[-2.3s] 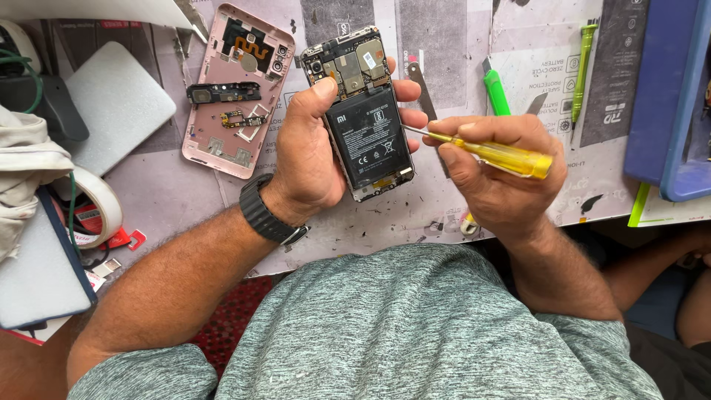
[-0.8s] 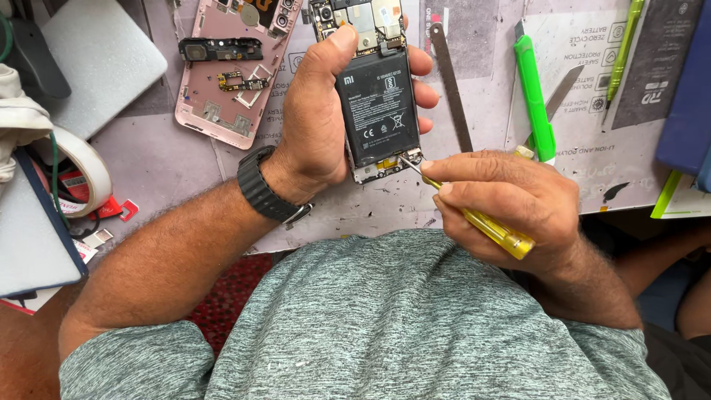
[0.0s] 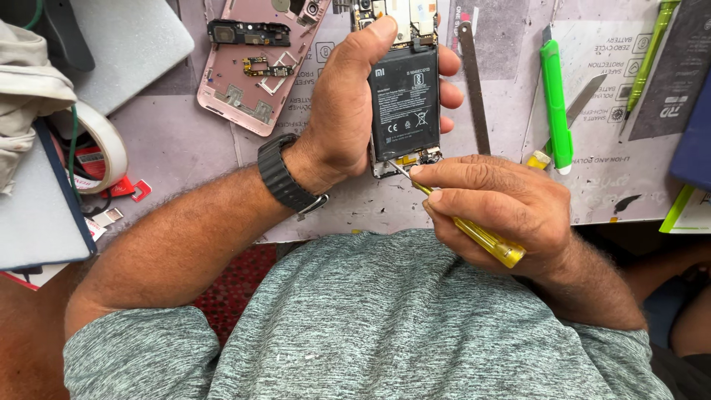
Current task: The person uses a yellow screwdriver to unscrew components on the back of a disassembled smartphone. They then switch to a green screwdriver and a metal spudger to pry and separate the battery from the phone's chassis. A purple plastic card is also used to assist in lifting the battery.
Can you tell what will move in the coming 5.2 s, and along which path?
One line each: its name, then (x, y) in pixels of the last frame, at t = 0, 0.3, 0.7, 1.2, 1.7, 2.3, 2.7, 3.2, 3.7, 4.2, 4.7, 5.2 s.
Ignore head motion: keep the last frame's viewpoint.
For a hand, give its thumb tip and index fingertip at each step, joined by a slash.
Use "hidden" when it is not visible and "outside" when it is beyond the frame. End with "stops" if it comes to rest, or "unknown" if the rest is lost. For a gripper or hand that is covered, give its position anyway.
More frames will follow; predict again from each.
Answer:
opened smartphone with black battery: (401, 83) (400, 79) (404, 72) (404, 71) (404, 69) (415, 80) (421, 97) (429, 99) (411, 90) (404, 71) stops
yellow screwdriver: (467, 222) (455, 217) (475, 218) (466, 185) (458, 180) (471, 256) (531, 140) (539, 127) (560, 145) (488, 194) (469, 170) (500, 207)
left hand: (376, 22)/(438, 49) (369, 21)/(440, 48) (364, 19)/(442, 43) (367, 24)/(446, 52) (381, 40)/(445, 51) (379, 30)/(455, 56) (386, 43)/(466, 80) (394, 53)/(466, 73) (373, 31)/(455, 42) (359, 4)/(448, 53) (362, 16)/(444, 51) (360, 7)/(438, 35)
right hand: (425, 208)/(439, 194) (420, 204)/(427, 191) (427, 204)/(453, 185) (418, 183)/(443, 154) (409, 175)/(427, 150) (413, 230)/(453, 219) (483, 145)/(511, 105) (496, 133)/(524, 96) (508, 149)/(538, 105) (438, 184)/(459, 163) (423, 168)/(449, 139) (454, 199)/(481, 178)

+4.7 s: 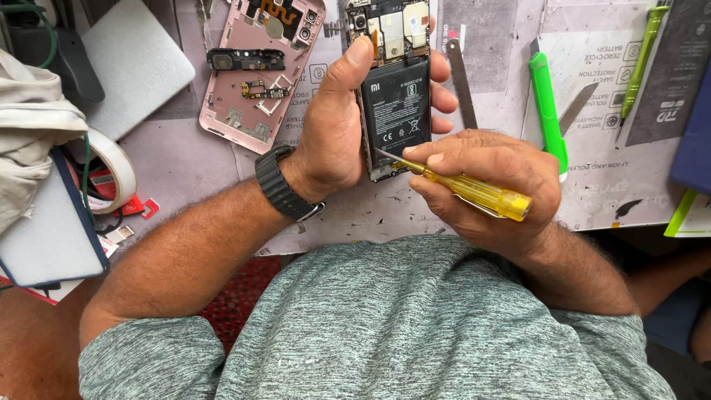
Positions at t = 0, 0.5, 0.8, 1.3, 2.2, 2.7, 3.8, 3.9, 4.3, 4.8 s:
opened smartphone with black battery: (392, 89) (393, 91) (390, 90) (392, 94) (380, 68) (379, 70) (391, 72) stops
yellow screwdriver: (460, 186) (491, 222) (481, 222) (465, 221) (413, 209) (417, 214) (450, 208) (450, 207) (447, 201) (420, 217)
left hand: (352, 42)/(434, 69) (350, 34)/(428, 54) (351, 37)/(429, 63) (354, 40)/(432, 63) (349, 26)/(413, 35) (347, 25)/(409, 37) (364, 23)/(428, 44) (362, 27)/(427, 44) (370, 29)/(435, 55) (364, 24)/(429, 47)
right hand: (416, 184)/(439, 156) (447, 214)/(471, 195) (437, 216)/(464, 198) (420, 212)/(442, 195) (401, 201)/(408, 203) (404, 203)/(413, 207) (415, 199)/(429, 188) (415, 199)/(429, 187) (410, 196)/(426, 184) (406, 210)/(403, 202)

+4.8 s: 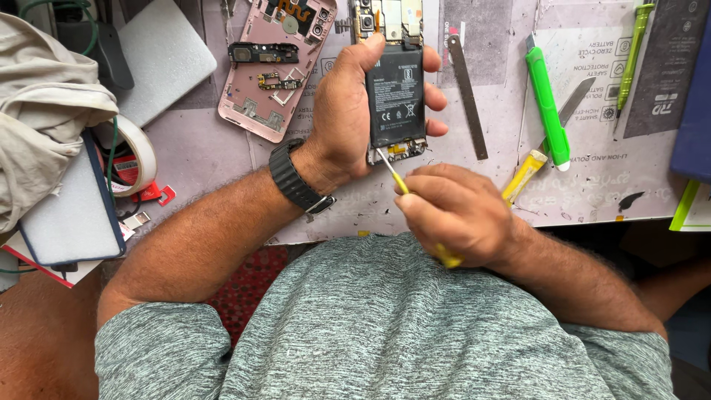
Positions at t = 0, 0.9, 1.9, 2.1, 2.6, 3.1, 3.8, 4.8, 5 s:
opened smartphone with black battery: (393, 78) (389, 77) (408, 95) (408, 95) (407, 98) (411, 100) (388, 85) (427, 28) (441, 20)
yellow screwdriver: (419, 210) (429, 203) (448, 189) (447, 190) (456, 186) (457, 188) (545, 169) hidden hidden
left hand: (366, 32)/(427, 54) (366, 38)/(427, 56) (420, 108)/(446, 83) (417, 109)/(451, 86) (412, 111)/(447, 80) (419, 114)/(450, 86) (393, 90)/(427, 68) (437, 31)/outside (454, 21)/outside
right hand: (405, 206)/(402, 194) (422, 216)/(434, 224) (428, 185)/(443, 189) (431, 187)/(443, 188) (436, 184)/(455, 186) (437, 180)/(455, 185) (507, 176)/(548, 173) outside outside

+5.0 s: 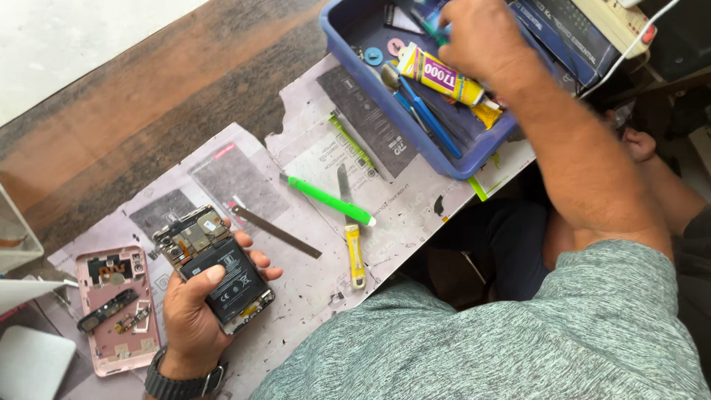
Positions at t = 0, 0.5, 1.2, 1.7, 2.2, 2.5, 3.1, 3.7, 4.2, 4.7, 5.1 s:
opened smartphone with black battery: (217, 269) (222, 283) (214, 272) (213, 269) (210, 272) (211, 273) (210, 270) (259, 251) (230, 276) stops
green screwdriver: (430, 29) (411, 95) (449, 82) (452, 85) (470, 90) (489, 77) (490, 79) (373, 260) (314, 306) (291, 310) (289, 307)
purple plastic card with pale back: (428, 13) (382, 101) (433, 48) (429, 58) (438, 80) (443, 79) (411, 68) hidden hidden hidden hidden
left hand: (218, 270)/(227, 227) (227, 280)/(244, 245) (215, 273)/(228, 232) (215, 269)/(228, 229) (214, 273)/(226, 233) (214, 273)/(227, 235) (211, 270)/(224, 230) (247, 244)/(278, 218) (191, 271)/(246, 240) (192, 268)/(243, 240) (193, 268)/(248, 243)
right hand: (443, 46)/(444, 22) (431, 104)/(416, 91) (445, 89)/(452, 86) (445, 77)/(448, 80) (461, 74)/(453, 61) (468, 121)/(476, 60) (458, 114)/(473, 64) (367, 288)/(353, 253) (301, 308)/(295, 299) (275, 323)/(271, 307) (274, 319)/(274, 303)

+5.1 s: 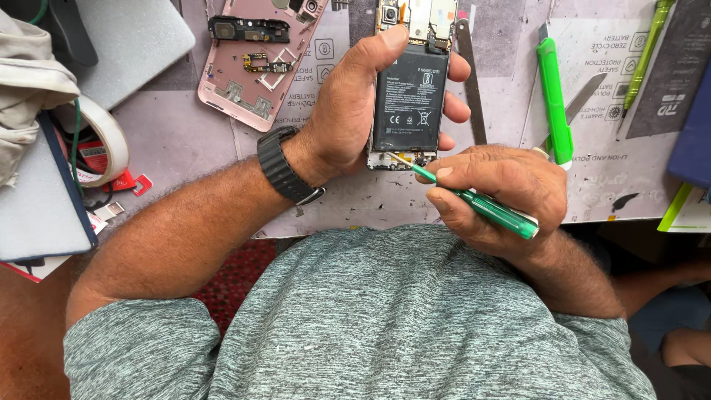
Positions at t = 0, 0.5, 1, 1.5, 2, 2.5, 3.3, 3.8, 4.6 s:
opened smartphone with black battery: (410, 80) (403, 72) (404, 69) (404, 69) (408, 66) (403, 61) (407, 65) (430, 53) (512, 47)
green screwdriver: (469, 197) (443, 212) (428, 213) (423, 209) (423, 206) (423, 201) (425, 205) (440, 190) (478, 176)
left hand: (390, 31)/(456, 58) (376, 29)/(447, 61) (382, 31)/(446, 47) (381, 30)/(448, 50) (384, 26)/(449, 45) (376, 24)/(444, 37) (383, 30)/(450, 54) (412, 45)/(438, 31) (424, 79)/(539, 24)
right hand: (437, 192)/(449, 173) (407, 195)/(427, 182) (398, 199)/(415, 188) (406, 201)/(413, 192) (407, 198)/(418, 194) (411, 193)/(416, 191) (414, 197)/(418, 193) (420, 180)/(433, 179) (465, 170)/(476, 166)

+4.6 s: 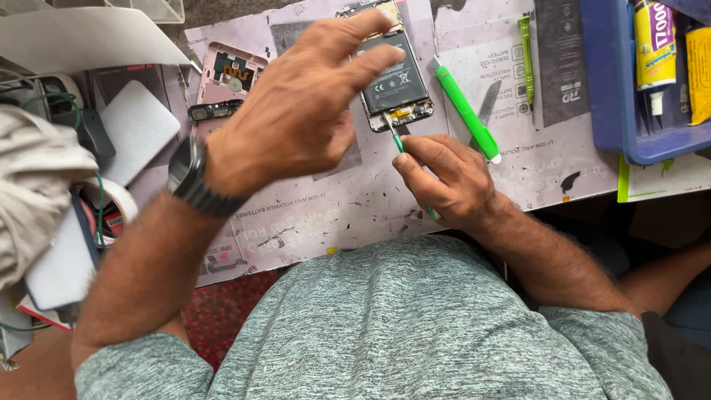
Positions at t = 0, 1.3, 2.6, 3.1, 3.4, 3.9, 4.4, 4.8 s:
opened smartphone with black battery: (388, 67) (376, 113) (368, 110) (369, 107) (376, 104) (379, 106) stops
green screwdriver: (410, 167) (477, 187) (443, 177) (451, 188) (454, 191) stops
left hand: (340, 102)/(394, 48) (400, 160)/(420, 95) (390, 168)/(412, 99) (401, 180)/(405, 94) (400, 188)/(408, 87) (380, 159)/(410, 86) (376, 157)/(412, 87) (376, 160)/(416, 89)
right hand: (403, 167)/(400, 157) (445, 177)/(453, 167) (416, 168)/(424, 164) (425, 176)/(432, 167) (430, 182)/(438, 169) stops

